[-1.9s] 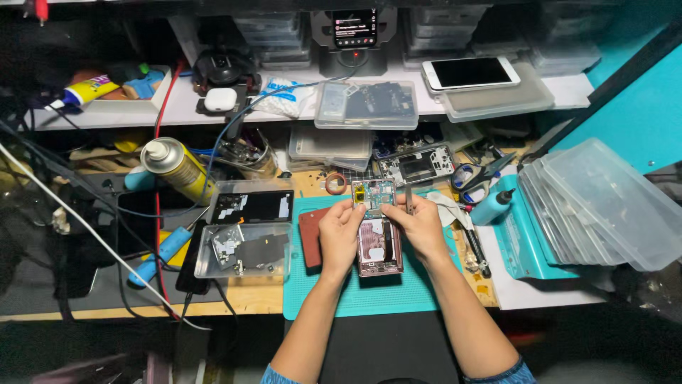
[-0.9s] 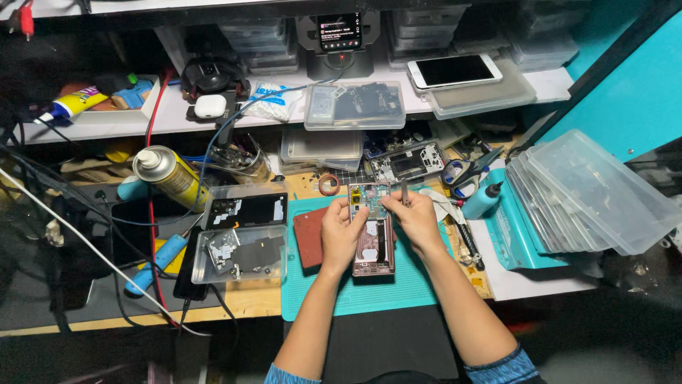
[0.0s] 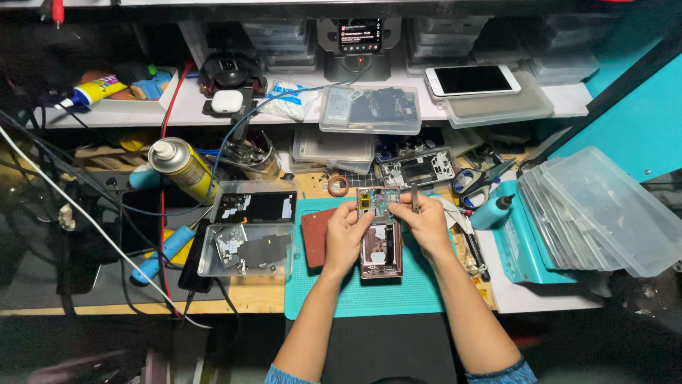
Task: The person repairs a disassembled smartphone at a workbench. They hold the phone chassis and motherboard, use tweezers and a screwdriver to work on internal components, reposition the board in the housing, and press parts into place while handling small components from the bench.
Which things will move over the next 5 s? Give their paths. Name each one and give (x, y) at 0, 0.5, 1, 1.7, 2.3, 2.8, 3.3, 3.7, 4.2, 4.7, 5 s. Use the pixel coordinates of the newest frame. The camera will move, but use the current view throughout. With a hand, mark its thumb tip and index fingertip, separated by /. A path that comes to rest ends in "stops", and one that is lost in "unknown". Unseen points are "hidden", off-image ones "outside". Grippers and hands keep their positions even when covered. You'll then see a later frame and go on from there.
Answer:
open pink phone chassis with motherboard: (379, 233) (356, 231) (403, 265) (462, 270) (476, 258) (474, 260) (464, 263) (451, 263) (453, 270) (464, 271) (470, 276)
metal tweezers: (415, 199) (394, 194) (439, 237) (489, 246) (501, 238) (499, 240) (490, 241) (478, 240) (488, 238) (494, 240) (493, 242)
left hand: (370, 212)/(369, 203) (341, 211)/(345, 197) (389, 248)/(389, 236) (461, 259)/(454, 246) (476, 247)/(470, 236) (472, 248)/(466, 239) (462, 252)/(456, 240) (449, 252)/(442, 240) (451, 256)/(444, 243) (463, 258)/(457, 245) (472, 265)/(466, 253)
right hand: (391, 206)/(391, 202) (367, 202)/(368, 196) (422, 246)/(414, 237) (472, 252)/(467, 248) (485, 240)/(480, 236) (481, 243)/(478, 240) (470, 246)/(468, 243) (459, 246)/(456, 243) (470, 243)/(464, 238) (475, 242)/(473, 240) (474, 248)/(471, 237)

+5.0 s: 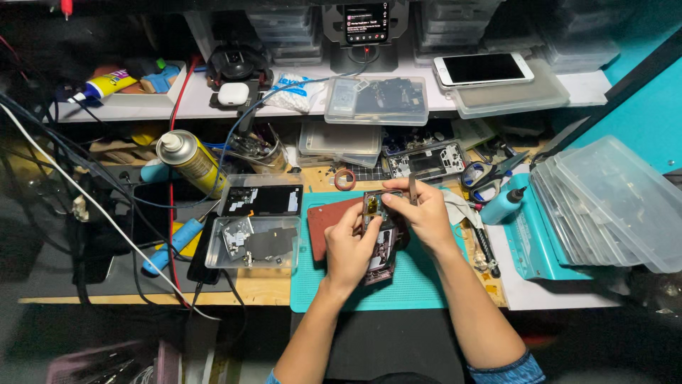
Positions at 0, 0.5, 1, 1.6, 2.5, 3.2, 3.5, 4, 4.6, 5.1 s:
open pink phone chassis with motherboard: (379, 236) (375, 244) (363, 242) (354, 239) (345, 237) (319, 249) (317, 255) (313, 252) (306, 251) (308, 250)
metal tweezers: (412, 190) (408, 193) (398, 191) (391, 190) (383, 196) (365, 212) (362, 217) (358, 212) stops
left hand: (379, 219)/(373, 203) (375, 224)/(367, 205) (361, 221)/(353, 201) (351, 220)/(346, 203) (334, 213)/(332, 201) (307, 207)/(309, 199) (304, 212)/(308, 204) (298, 209)/(302, 202) (290, 205)/(296, 200) (295, 207)/(298, 203)
right hand: (386, 198)/(385, 184) (379, 202)/(379, 191) (366, 199)/(368, 191) (359, 198)/(361, 190) (356, 204)/(356, 195) (334, 220)/(336, 215) (330, 227)/(332, 221) (325, 223)/(327, 217) (318, 222)/(321, 215) (319, 220)/(322, 215)

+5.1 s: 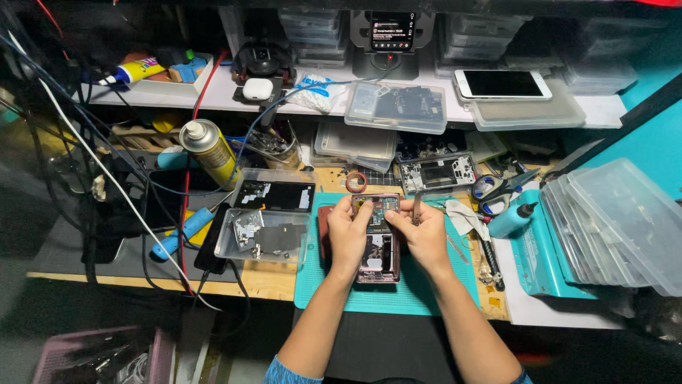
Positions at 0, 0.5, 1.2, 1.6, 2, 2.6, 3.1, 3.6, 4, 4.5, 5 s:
open pink phone chassis with motherboard: (376, 238) (374, 239) (372, 245) (371, 246) (373, 245) (405, 234) (403, 222) (375, 206) (283, 202) (243, 215) (259, 216)
metal tweezers: (417, 209) (413, 212) (412, 216) (410, 217) (412, 216) (448, 205) (450, 213) (435, 208) (357, 180) (283, 186) (290, 184)
silver phone battery: (248, 226) (248, 226) (248, 226) (248, 226) (248, 226) (248, 226) (248, 226) (248, 226) (258, 216) (270, 204) (281, 192)
left hand: (370, 201)/(371, 199) (366, 205)/(369, 202) (365, 209)/(366, 207) (362, 209)/(364, 209) (365, 207)/(367, 204) (390, 219)/(400, 212) (394, 216)/(394, 199) (370, 209)/(360, 191) (275, 212)/(258, 200) (237, 220)/(217, 212) (252, 223)/(234, 213)
right hand: (388, 214)/(389, 210) (386, 217)/(387, 213) (383, 222)/(385, 217) (382, 224)/(384, 220) (384, 221)/(385, 216) (422, 208)/(418, 204) (429, 217)/(420, 211) (411, 212)/(409, 201) (342, 187)/(352, 194) (278, 197)/(290, 193) (290, 193)/(294, 190)

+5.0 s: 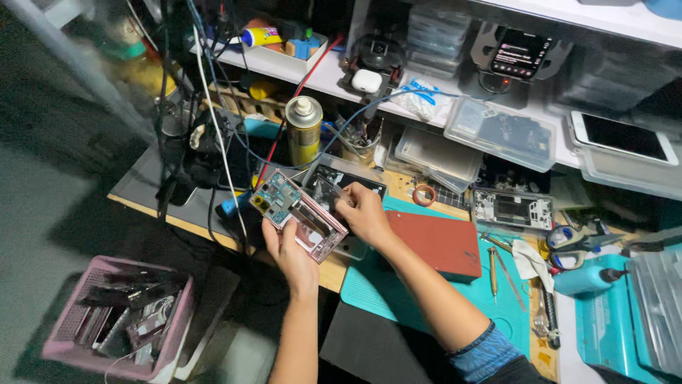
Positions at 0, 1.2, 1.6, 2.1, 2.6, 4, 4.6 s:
open pink phone chassis with motherboard: (299, 214) (333, 225) (427, 244) (439, 248) (439, 231) (439, 220) (437, 218)
metal tweezers: (339, 190) (428, 192) (503, 226) (515, 236) (524, 239) hidden hidden
silver phone battery: (327, 195) (407, 196) (481, 232) (513, 247) (516, 247) (488, 243) (485, 241)
left hand: (291, 220)/(276, 204) (325, 226)/(318, 207) (419, 237)/(421, 217) (435, 243)/(435, 220) (436, 239)/(434, 220) (448, 248)/(448, 234) (446, 247)/(443, 223)
right hand: (336, 199)/(340, 197) (410, 196)/(412, 202) (483, 225)/(475, 224) (507, 237)/(497, 238) (512, 242)/(501, 236) (456, 251)/(468, 244) (455, 250)/(462, 239)

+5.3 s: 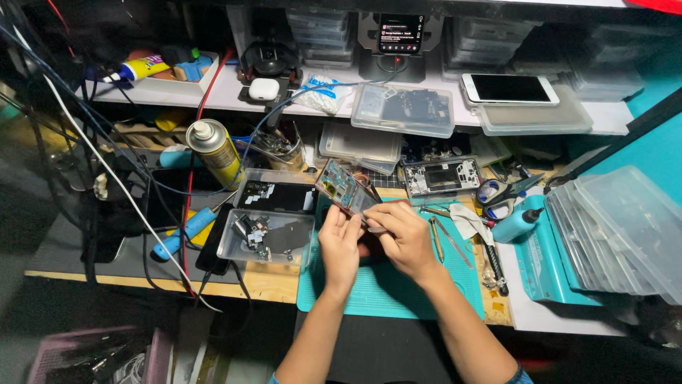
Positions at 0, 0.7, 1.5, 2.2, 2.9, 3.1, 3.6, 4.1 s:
open pink phone chassis with motherboard: (348, 191) (372, 207) (395, 208) (395, 214) (390, 216) (389, 216) (387, 219) (397, 212)
metal tweezers: hidden (412, 205) (421, 205) (422, 211) (421, 218) (420, 218) (415, 220) (426, 211)
silver phone battery: (363, 202) (369, 219) (389, 220) (389, 228) (387, 232) (386, 233) (382, 234) (392, 228)
left hand: (358, 214)/(356, 199) (365, 217)/(365, 187) (386, 230)/(386, 204) (370, 208)/(380, 204) (380, 218)/(380, 212) (379, 217)/(379, 213) (375, 215)/(376, 216) (385, 207)/(388, 205)
right hand: (376, 225)/(370, 214) (394, 213)/(385, 211) (400, 218)/(398, 203) (394, 226)/(395, 209) (392, 232)/(396, 218) (391, 232)/(396, 218) (386, 233)/(392, 220) (396, 226)/(401, 210)

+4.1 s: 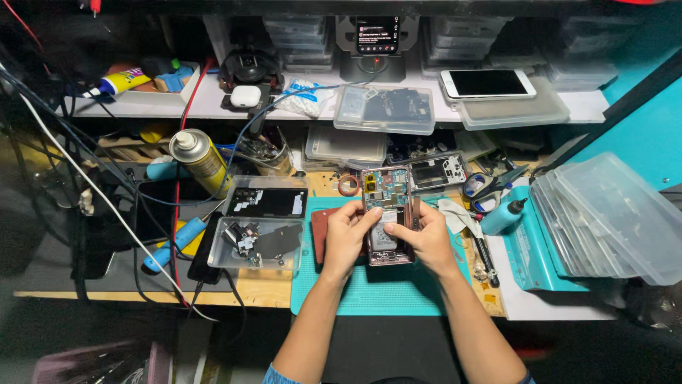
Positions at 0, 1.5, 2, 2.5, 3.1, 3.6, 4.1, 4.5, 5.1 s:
open pink phone chassis with motherboard: (388, 214) (369, 192) (369, 193) (352, 202) (366, 209) stops
metal tweezers: (417, 211) (411, 202) (411, 208) (398, 216) (405, 195) (399, 195) stops
silver phone battery: (384, 230) (367, 204) (364, 206) (351, 213) (363, 222) stops
left hand: (376, 210)/(378, 207) (369, 217)/(366, 196) (365, 214)/(364, 198) (367, 210)/(367, 199) (382, 223)/(379, 210) (382, 226)/(380, 210) (380, 223)/(375, 210) stops
right hand: (387, 228)/(392, 211) (395, 211)/(387, 202) (391, 220)/(386, 204) (384, 228)/(377, 213) (389, 207)/(385, 195) (383, 206)/(384, 205) (379, 206)/(383, 208) (377, 207)/(378, 207) (380, 204)/(384, 207)

